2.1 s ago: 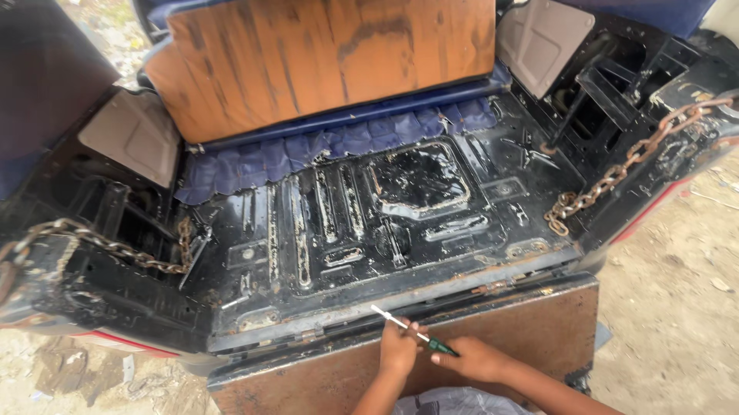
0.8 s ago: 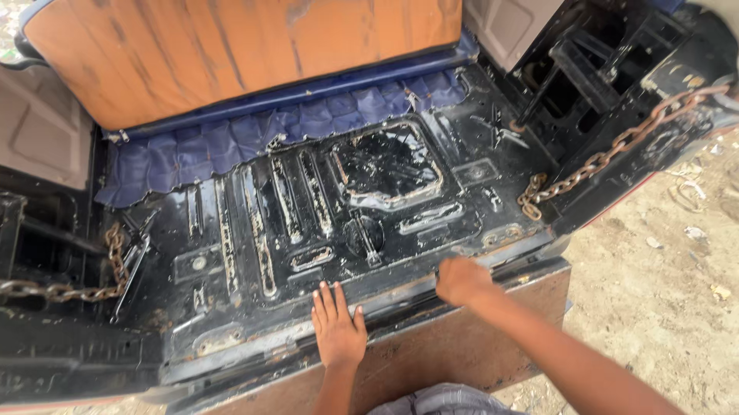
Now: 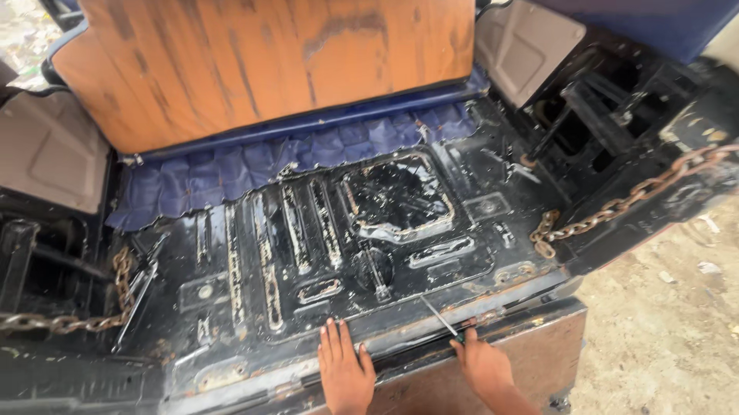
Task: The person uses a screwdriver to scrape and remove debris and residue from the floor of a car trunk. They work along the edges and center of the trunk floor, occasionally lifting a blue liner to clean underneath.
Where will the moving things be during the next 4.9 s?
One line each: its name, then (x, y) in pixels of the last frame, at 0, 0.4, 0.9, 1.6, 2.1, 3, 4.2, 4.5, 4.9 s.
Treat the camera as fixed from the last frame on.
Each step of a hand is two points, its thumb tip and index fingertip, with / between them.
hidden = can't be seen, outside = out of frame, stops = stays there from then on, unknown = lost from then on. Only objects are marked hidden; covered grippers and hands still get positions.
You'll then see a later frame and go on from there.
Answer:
green-handled screwdriver: (450, 329) (451, 332) (441, 327) (445, 330) (441, 331) (448, 329) (388, 355) (361, 352) (355, 360)
left hand: (360, 346)/(339, 321) (357, 354)/(340, 328) (360, 361)/(343, 333) (360, 360)/(344, 334) (360, 362)/(345, 335) (359, 362)/(342, 335) (320, 348)/(295, 338) (309, 331)/(285, 305) (316, 329)/(294, 306)
right hand: (454, 343)/(471, 343) (452, 346)/(467, 336) (449, 353)/(446, 329) (451, 352)/(449, 332) (445, 352)/(445, 331) (453, 345)/(452, 325) (399, 376)/(390, 350) (365, 367)/(361, 345) (353, 371)/(357, 347)

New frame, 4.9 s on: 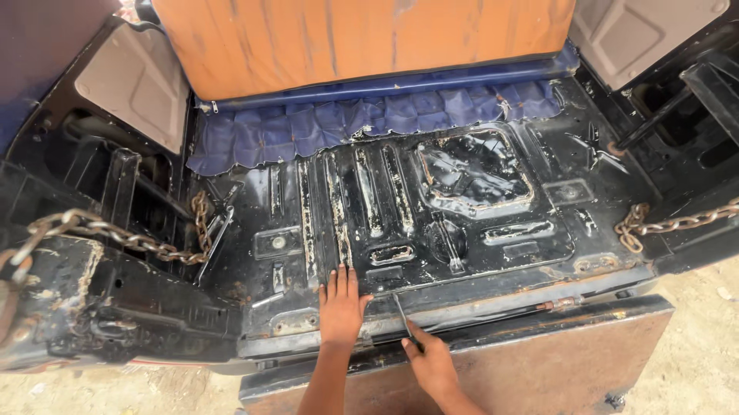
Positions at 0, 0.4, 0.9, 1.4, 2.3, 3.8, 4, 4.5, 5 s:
left hand: (370, 295)/(350, 269) (372, 296)/(345, 272) (372, 299)/(341, 272) (374, 297)/(340, 267) (376, 292)/(355, 261) (363, 308)/(379, 287) (370, 307)/(384, 288) (372, 305)/(379, 291) (375, 299)/(389, 284)
right hand: (407, 340)/(411, 318) (403, 339)/(407, 321) (407, 338)/(410, 323) (410, 329)/(413, 316) (409, 340)/(411, 319) (419, 342)/(417, 317) (413, 337)/(409, 320) (407, 332)/(406, 312) (403, 323)/(405, 309)

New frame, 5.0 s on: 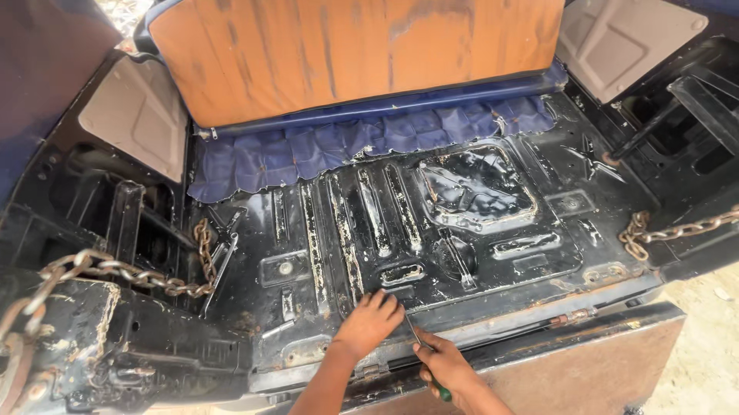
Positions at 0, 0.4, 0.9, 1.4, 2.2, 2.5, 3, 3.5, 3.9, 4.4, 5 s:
green-handled screwdriver: (423, 348) (422, 355) (422, 355) (419, 354) (419, 350) (443, 361) (505, 337) (303, 308) (289, 307) (291, 313) (277, 311)
left hand: (383, 323)/(397, 307) (382, 318)/(385, 315) (382, 315)/(386, 307) (375, 317)/(381, 309) (374, 334)/(370, 315) (379, 343)/(372, 319) (421, 320)/(418, 316) (308, 294)/(306, 303) (294, 294)/(291, 296) (296, 300)/(289, 297) (270, 305)/(267, 314)
right hand: (414, 347)/(414, 331) (413, 354)/(414, 334) (411, 356)/(411, 335) (408, 355)/(409, 333) (412, 351)/(411, 326) (441, 370)/(437, 346) (509, 353)/(503, 335) (463, 261)/(466, 253) (452, 261)/(452, 274) (455, 278)/(456, 290) (494, 273)/(491, 259)

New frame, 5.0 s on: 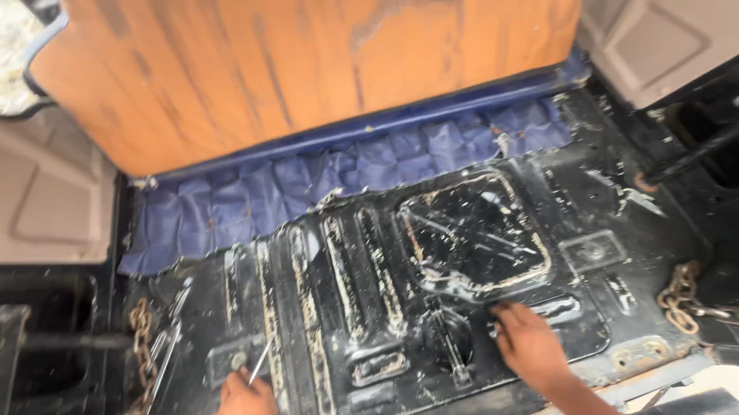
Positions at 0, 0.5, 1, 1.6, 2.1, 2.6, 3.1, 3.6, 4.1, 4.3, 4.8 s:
green-handled screwdriver: (253, 375) (246, 380) (331, 316) (425, 244) (493, 187) (509, 134) (499, 135) (505, 133) (509, 138) (501, 133) (484, 144)
left hand: (243, 369)/(242, 379) (232, 363)/(227, 360) unknown
right hand: (498, 329)/(494, 310) (488, 228)/(494, 201) (463, 227)/(474, 201) (462, 229)/(472, 202) (500, 196)/(515, 171) (570, 101)/(524, 121) (550, 91)/(509, 123) (563, 88)/(521, 118) (570, 97)/(527, 115) (554, 98)/(514, 118) (532, 103)/(497, 129)

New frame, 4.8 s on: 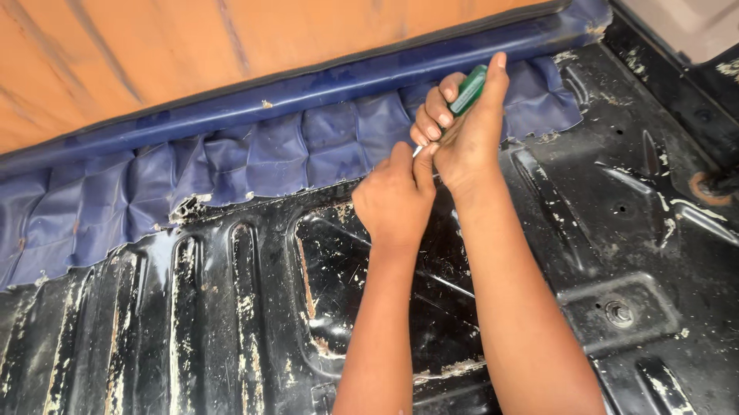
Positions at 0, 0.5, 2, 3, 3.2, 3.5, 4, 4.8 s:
green-handled screwdriver: (439, 127) (471, 132) (369, 141) (368, 151) (391, 142) (475, 128) stops
left hand: (432, 146)/(411, 169) (428, 153)/(410, 175) (327, 148)/(348, 144) (361, 146)/(383, 165) (385, 143)/(397, 167) (367, 144)/(380, 153) (383, 144)/(390, 159) (371, 148)/(383, 166)
right hand: (514, 55)/(459, 102) (585, 85)/(514, 97) (444, 95)/(430, 112) (421, 103)/(415, 124) (451, 92)/(428, 118) (543, 75)/(518, 98) (512, 72)/(506, 104) (507, 75)/(506, 105)

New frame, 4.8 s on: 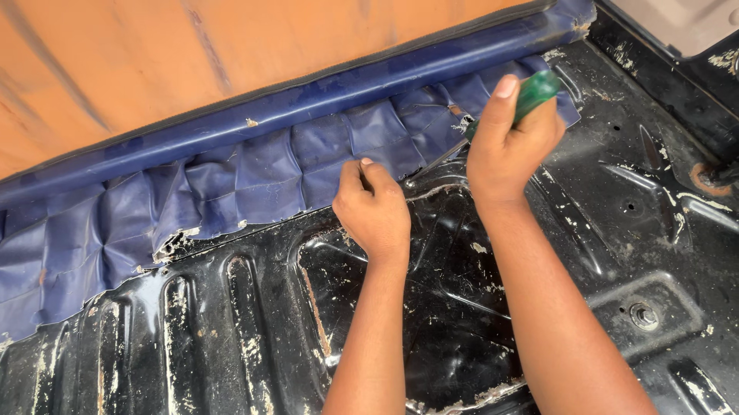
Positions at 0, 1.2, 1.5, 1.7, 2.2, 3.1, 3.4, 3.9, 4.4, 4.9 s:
green-handled screwdriver: (476, 133) (448, 117) (445, 113) (433, 116) (450, 119) (406, 110) (410, 71) (415, 91) (434, 87) hidden
left hand: (366, 161)/(379, 179) (374, 161)/(384, 180) (373, 159)/(383, 177) (374, 159)/(384, 176) (376, 157)/(384, 164) (413, 72)/(443, 71) (438, 51)/(424, 55) (441, 63)/(439, 56) (495, 78)/(469, 56) (469, 62)/(477, 11)
right hand: (508, 79)/(505, 109) (449, 67)/(464, 88) (433, 76)/(445, 87) (417, 84)/(425, 94) (473, 44)/(467, 103) (379, 133)/(370, 117) (402, 80)/(386, 77) (382, 104)/(387, 103) (419, 79)/(394, 76) (355, 135)/(385, 84)

